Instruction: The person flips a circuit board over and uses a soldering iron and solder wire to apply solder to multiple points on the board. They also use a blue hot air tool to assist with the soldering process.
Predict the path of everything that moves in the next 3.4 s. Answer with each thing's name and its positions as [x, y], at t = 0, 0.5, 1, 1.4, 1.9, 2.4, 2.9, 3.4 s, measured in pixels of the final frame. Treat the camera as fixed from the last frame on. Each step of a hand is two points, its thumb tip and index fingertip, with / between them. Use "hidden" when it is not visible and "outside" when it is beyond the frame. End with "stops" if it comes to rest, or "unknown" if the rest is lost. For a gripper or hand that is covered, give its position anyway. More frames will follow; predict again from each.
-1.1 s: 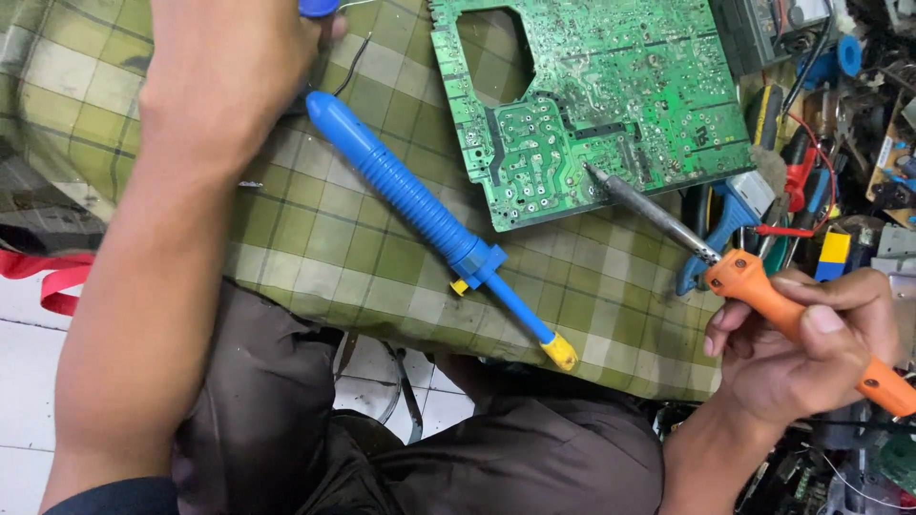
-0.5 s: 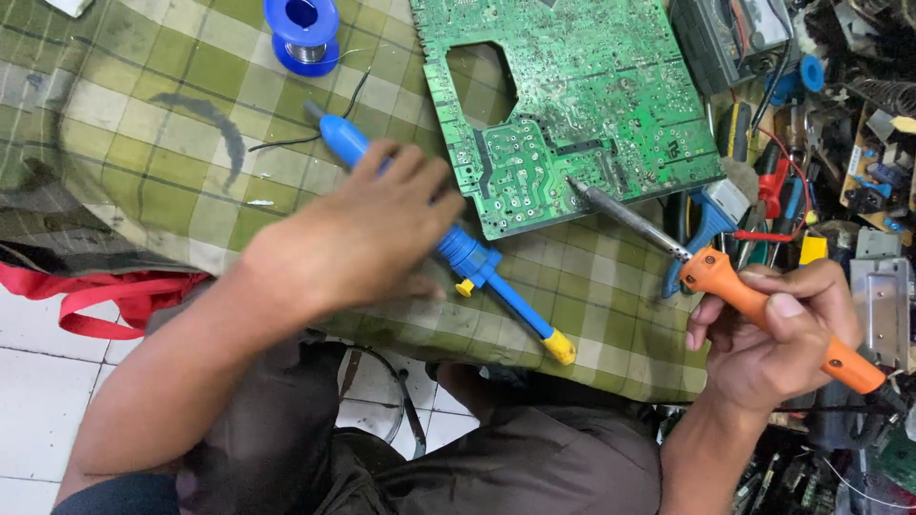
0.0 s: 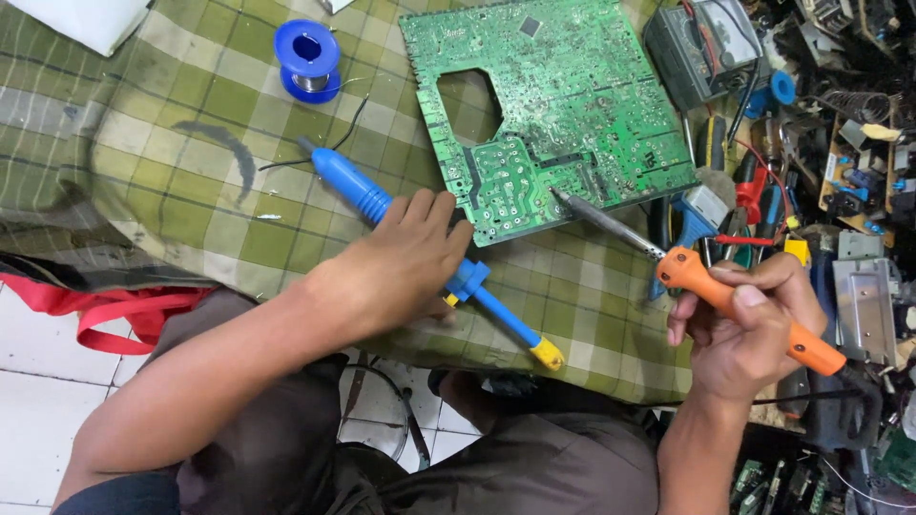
blue desoldering pump with yellow plunger: [426, 250] [497, 135] [576, 65] [559, 79] [545, 77] [542, 86] [535, 74] hidden
orange-handled soldering iron: [697, 278] [704, 286] [691, 293] [681, 294] [679, 295] [681, 295] [683, 296] [884, 291]
left hand: [446, 321]/[447, 246] [497, 212]/[481, 167] outside outside/[563, 17] outside/[538, 16] outside/[533, 24] outside/[529, 6] unknown
right hand: [739, 295]/[725, 293] [745, 299]/[728, 302] [734, 303]/[722, 312] [718, 306]/[711, 314] [716, 307]/[712, 314] [715, 307]/[709, 316] [720, 308]/[711, 310] [910, 338]/[885, 306]

